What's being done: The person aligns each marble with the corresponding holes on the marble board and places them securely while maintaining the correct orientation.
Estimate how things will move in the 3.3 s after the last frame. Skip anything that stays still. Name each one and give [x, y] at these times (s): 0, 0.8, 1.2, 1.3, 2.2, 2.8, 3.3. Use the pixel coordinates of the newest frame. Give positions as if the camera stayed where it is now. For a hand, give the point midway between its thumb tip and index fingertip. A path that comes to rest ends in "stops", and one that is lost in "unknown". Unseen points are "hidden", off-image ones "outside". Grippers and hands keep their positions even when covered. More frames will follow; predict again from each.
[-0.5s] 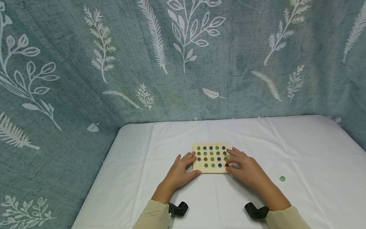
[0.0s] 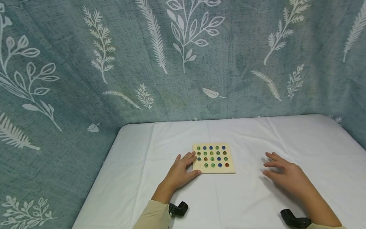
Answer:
green glass marble: [283, 178] [283, 178] [283, 178] [283, 178] [244, 165] [210, 162] [199, 165]
right hand: [263, 167] [279, 172] [279, 174] [279, 175] [243, 163] [210, 161] [201, 164]

